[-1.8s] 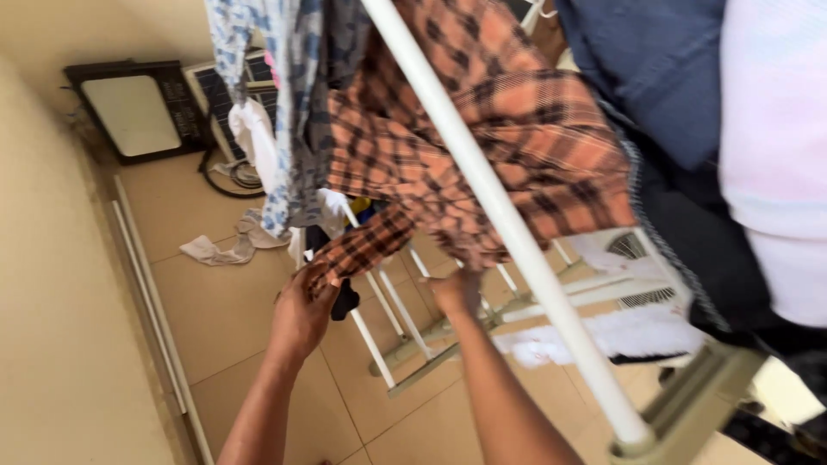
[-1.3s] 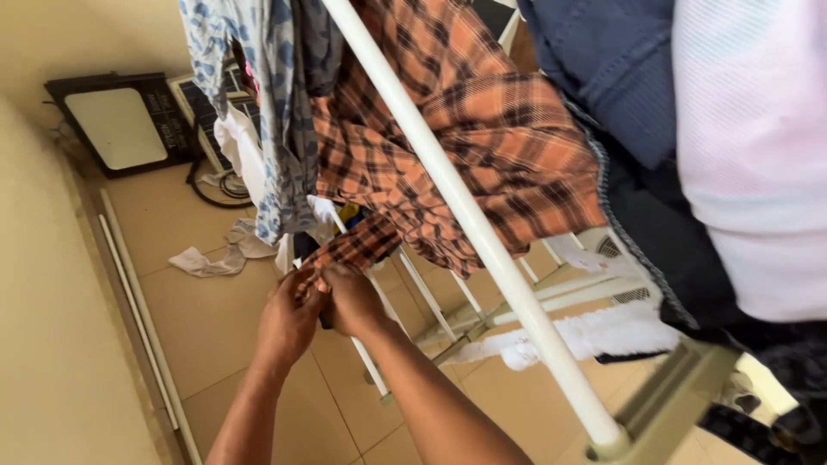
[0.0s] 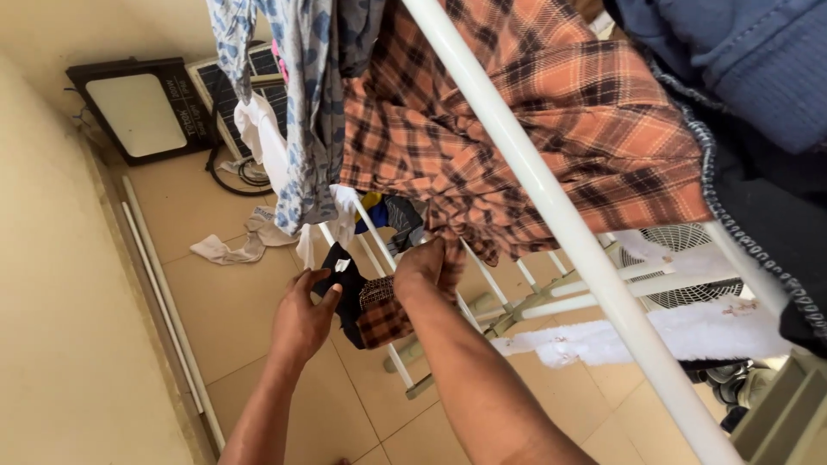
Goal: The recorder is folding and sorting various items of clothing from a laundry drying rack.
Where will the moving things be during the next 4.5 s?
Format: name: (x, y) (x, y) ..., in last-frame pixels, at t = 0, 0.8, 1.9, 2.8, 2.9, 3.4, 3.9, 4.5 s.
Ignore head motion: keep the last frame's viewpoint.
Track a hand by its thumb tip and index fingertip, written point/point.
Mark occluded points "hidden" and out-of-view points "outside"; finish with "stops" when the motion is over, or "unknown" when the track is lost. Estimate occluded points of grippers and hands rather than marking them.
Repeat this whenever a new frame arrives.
orange plaid shirt: (485, 149) (494, 126) stops
black garment with pink trim: (341, 278) (344, 288) (226, 259) (168, 175) (139, 162) (68, 135) (157, 170) (177, 189)
small white garment: (265, 139) (265, 139) (265, 139) (265, 139) (265, 139) (265, 139) (250, 121) (259, 136)
left hand: (337, 286)/(323, 272) (322, 287)/(310, 274) (209, 244)/(190, 239) (133, 167)/(115, 165) (109, 149)/(84, 150) (35, 107)/(17, 108) (161, 159)/(152, 157) (181, 169)/(174, 179)
right hand: (416, 286)/(421, 283) (364, 293)/(365, 293) (249, 216)/(251, 240) (214, 119)/(180, 149) (216, 114)/(173, 146) (156, 96)/(111, 129) (295, 176)/(302, 149) (304, 185)/(314, 188)

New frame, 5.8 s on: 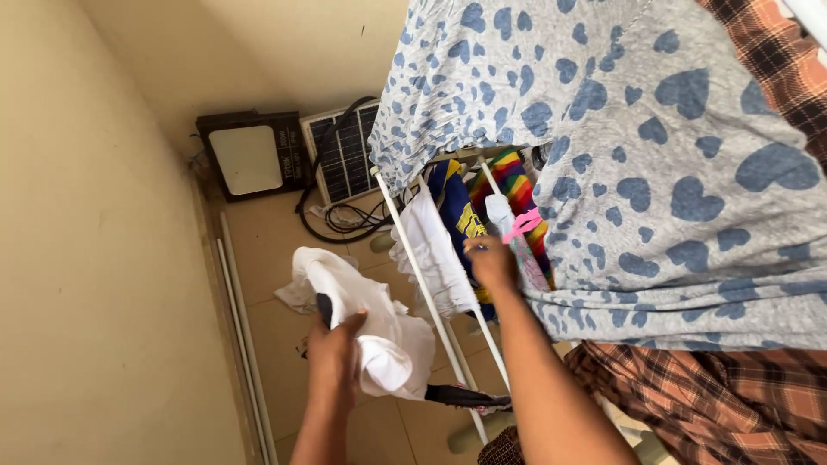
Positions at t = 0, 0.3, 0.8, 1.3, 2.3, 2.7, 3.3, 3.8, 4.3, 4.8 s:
black garment with pink trim: (324, 310) (340, 310) (345, 305) (331, 303) (300, 298) (333, 293) (340, 298) (337, 296) (340, 298) (336, 305)
small white garment: (368, 323) (381, 327) (387, 326) (364, 309) (317, 272) (324, 264) (328, 261) (328, 258) (332, 257) (327, 263)
white ribbed cloth: (433, 252) (439, 256) (473, 266) (422, 297) (401, 330) (419, 325) (403, 300) (406, 293) (413, 291) (418, 301)
blue and yellow shirt: (459, 213) (459, 213) (459, 213) (459, 213) (459, 213) (459, 213) (453, 236) (460, 237) (462, 226) (461, 244)
gray and black striped underwear: (523, 330) (523, 330) (523, 330) (523, 330) (523, 330) (523, 330) (504, 332) (489, 333) (490, 321) (480, 326)
left hand: (360, 313)/(346, 296) (375, 314)/(360, 298) (378, 307)/(364, 297) (319, 273)/(358, 288) (337, 307)/(322, 287) (369, 308)/(347, 281) (373, 315)/(355, 292) (372, 314)/(353, 287) (375, 310)/(347, 288) (371, 316)/(347, 294)
right hand: (468, 250)/(468, 245) (473, 296)/(467, 291) (479, 261)/(474, 258) (372, 312)/(362, 312) (563, 210)/(553, 220) (493, 242)/(500, 239) (486, 291)/(510, 271) (494, 283)/(500, 278) (478, 280)/(490, 261) (474, 268)/(489, 272)

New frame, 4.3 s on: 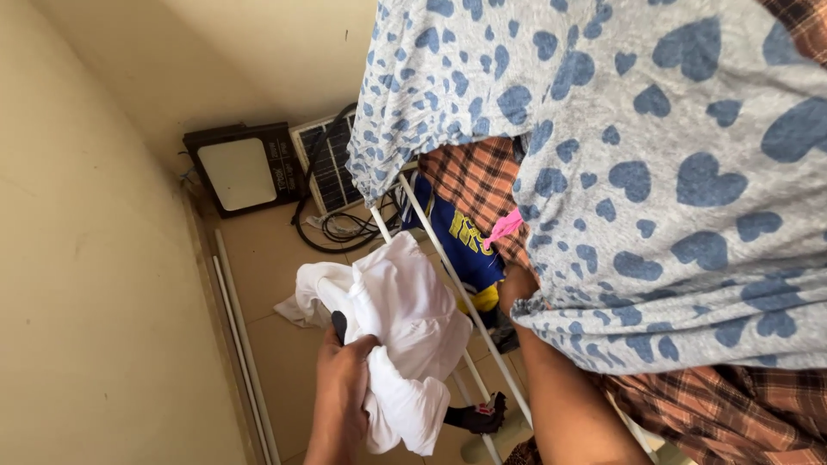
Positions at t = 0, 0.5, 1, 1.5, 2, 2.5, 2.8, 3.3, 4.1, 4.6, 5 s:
orange plaid shirt: (724, 413) (724, 413) (715, 364) hidden hidden outside outside hidden outside outside outside
black garment with pink trim: (339, 325) (334, 334) (312, 349) hidden hidden hidden hidden hidden hidden (451, 416) (469, 432)
small white garment: (323, 287) (319, 290) (279, 329) (277, 306) hidden hidden hidden hidden (450, 395) (428, 357) (441, 374)
white ribbed cloth: (407, 336) (408, 336) (379, 383) (369, 412) (359, 446) outside outside outside hidden hidden hidden
blue and yellow shirt: (465, 243) (465, 258) (415, 316) (327, 292) (226, 346) (195, 386) (213, 422) (251, 464) (285, 459) (247, 431) outside
gray and black striped underwear: (504, 336) (494, 340) (418, 366) (385, 384) (326, 418) (409, 463) outside outside (391, 460) (366, 441) outside
left hand: (376, 338)/(346, 313) (373, 344)/(347, 319) (354, 342)/(328, 325) (300, 339)/(340, 314) (254, 335)/(282, 330) (278, 367)/(285, 363) (287, 373)/(294, 364) (309, 381)/(330, 362) (304, 415)/(322, 407) (274, 413)/(291, 400) (307, 416)/(316, 410)
right hand: (488, 291)/(500, 269) (483, 277)/(500, 280) (421, 356)/(424, 343) (360, 439)/(363, 419) outside/(312, 440) (396, 286)/(450, 193) (397, 305)/(441, 208) (370, 431)/(359, 336) (478, 306)/(502, 280) (674, 409)/(661, 418) outside

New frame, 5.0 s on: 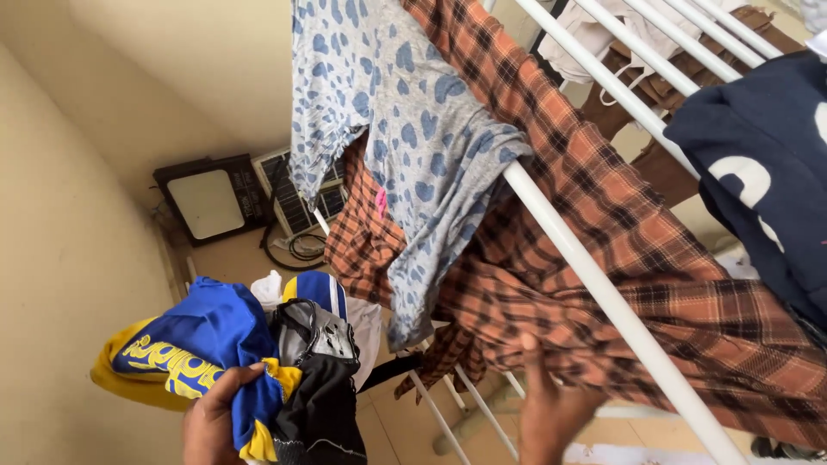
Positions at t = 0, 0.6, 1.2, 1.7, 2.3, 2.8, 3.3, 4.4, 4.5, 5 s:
orange plaid shirt: (543, 271) (599, 179) (597, 141) (599, 216) (661, 235) stops
gray garment with blue hearts: (413, 129) (406, 139) (405, 139) (422, 160) (437, 179) (544, 154) stops
small white garment: (362, 329) (314, 288) (386, 293) (412, 342) (448, 408) hidden hidden hidden hidden outside
white ribbed cloth: hidden hidden hidden hidden hidden (437, 421) (412, 399) outside outside hidden
blue and yellow shirt: (200, 346) (240, 340) (319, 328) (371, 403) (486, 421) (458, 354) (437, 325) outside outside hidden
gray and black striped underwear: (317, 387) (348, 386) (411, 386) (445, 461) (454, 433) (463, 405) (442, 381) hidden hidden outside
left hand: (252, 369)/(261, 367) (285, 366)/(289, 365) (355, 367)/(353, 360) (396, 463)/(391, 431) outside/(487, 440) (476, 334)/(465, 319) (446, 308)/(433, 285) unknown
right hand: (534, 337)/(571, 338) (463, 231)/(484, 218) (441, 244)/(438, 235) (422, 333)/(460, 291) (456, 301)/(496, 265) (481, 305)/(483, 297) (485, 293)/(483, 268) outside/(455, 412) outside/(471, 409) unknown

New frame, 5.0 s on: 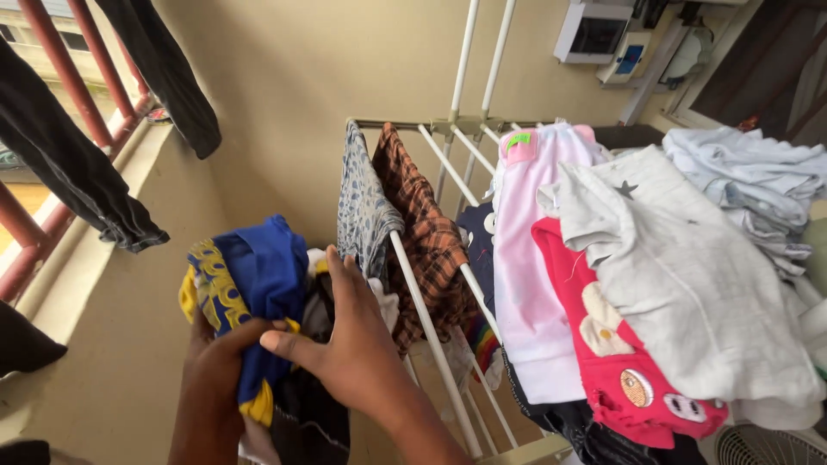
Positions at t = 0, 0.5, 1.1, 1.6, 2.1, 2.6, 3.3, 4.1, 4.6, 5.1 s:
small white garment: (381, 304) (365, 235) (347, 161) (353, 185) stops
white ribbed cloth: (258, 442) (261, 263) (339, 125) (322, 90) stops
blue and yellow shirt: (248, 284) (269, 131) (397, 86) (397, 128) (372, 92) (353, 65) (373, 135) stops
gray and black striped underwear: (310, 400) (331, 268) (412, 198) (413, 195) (413, 195) (433, 166) (442, 98) (446, 159) (462, 209) (403, 234)
left hand: (264, 326)/(241, 288) (290, 179)/(264, 134) (404, 127)/(407, 109) (400, 135)/(386, 143) (400, 120)/(404, 105) (338, 79)/(344, 67) (429, 187)/(422, 169) (408, 163)/(402, 95) (429, 216)/(467, 159) (437, 161)/(446, 179)
right hand: (267, 341)/(343, 251) (289, 199)/(353, 128) (396, 134)/(448, 97) (421, 159)/(438, 160) (419, 85)/(423, 88) (439, 164)/(461, 149) (478, 62)/(486, 53) (503, 108)/(517, 111) (506, 163)/(497, 158) (418, 214)/(450, 153)

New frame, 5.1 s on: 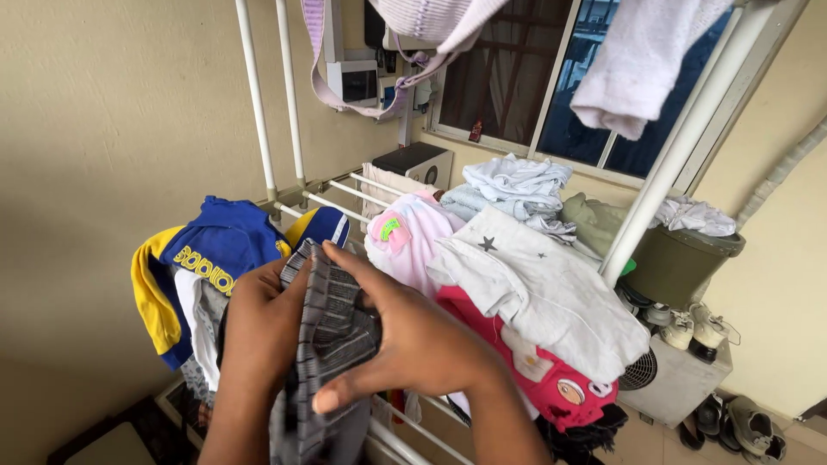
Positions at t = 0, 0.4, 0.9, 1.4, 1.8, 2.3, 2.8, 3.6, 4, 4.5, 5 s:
gray and black striped underwear: (329, 355) (346, 393) (394, 361) (351, 356) (328, 346) (334, 384) (321, 323) (456, 241) (536, 236) (548, 251) (523, 257)
left hand: (319, 264)/(330, 274) (343, 305)/(351, 300) (263, 356)/(263, 335) (176, 314)/(188, 273) (155, 297)/(154, 288) (261, 285)/(279, 305) (259, 266)/(300, 260) (310, 221)/(337, 193) (443, 209)/(449, 195) (469, 254)/(400, 205) (517, 253)/(506, 217)
right hand: (341, 332)/(337, 257) (337, 339)/(360, 255) (502, 274)/(486, 240) (521, 273)/(504, 226) (502, 269)/(502, 241) (374, 272)/(389, 294) (324, 311)/(359, 260) (538, 291)/(526, 216) (593, 242)/(609, 198) (633, 248)/(640, 218) (535, 292)/(553, 227)

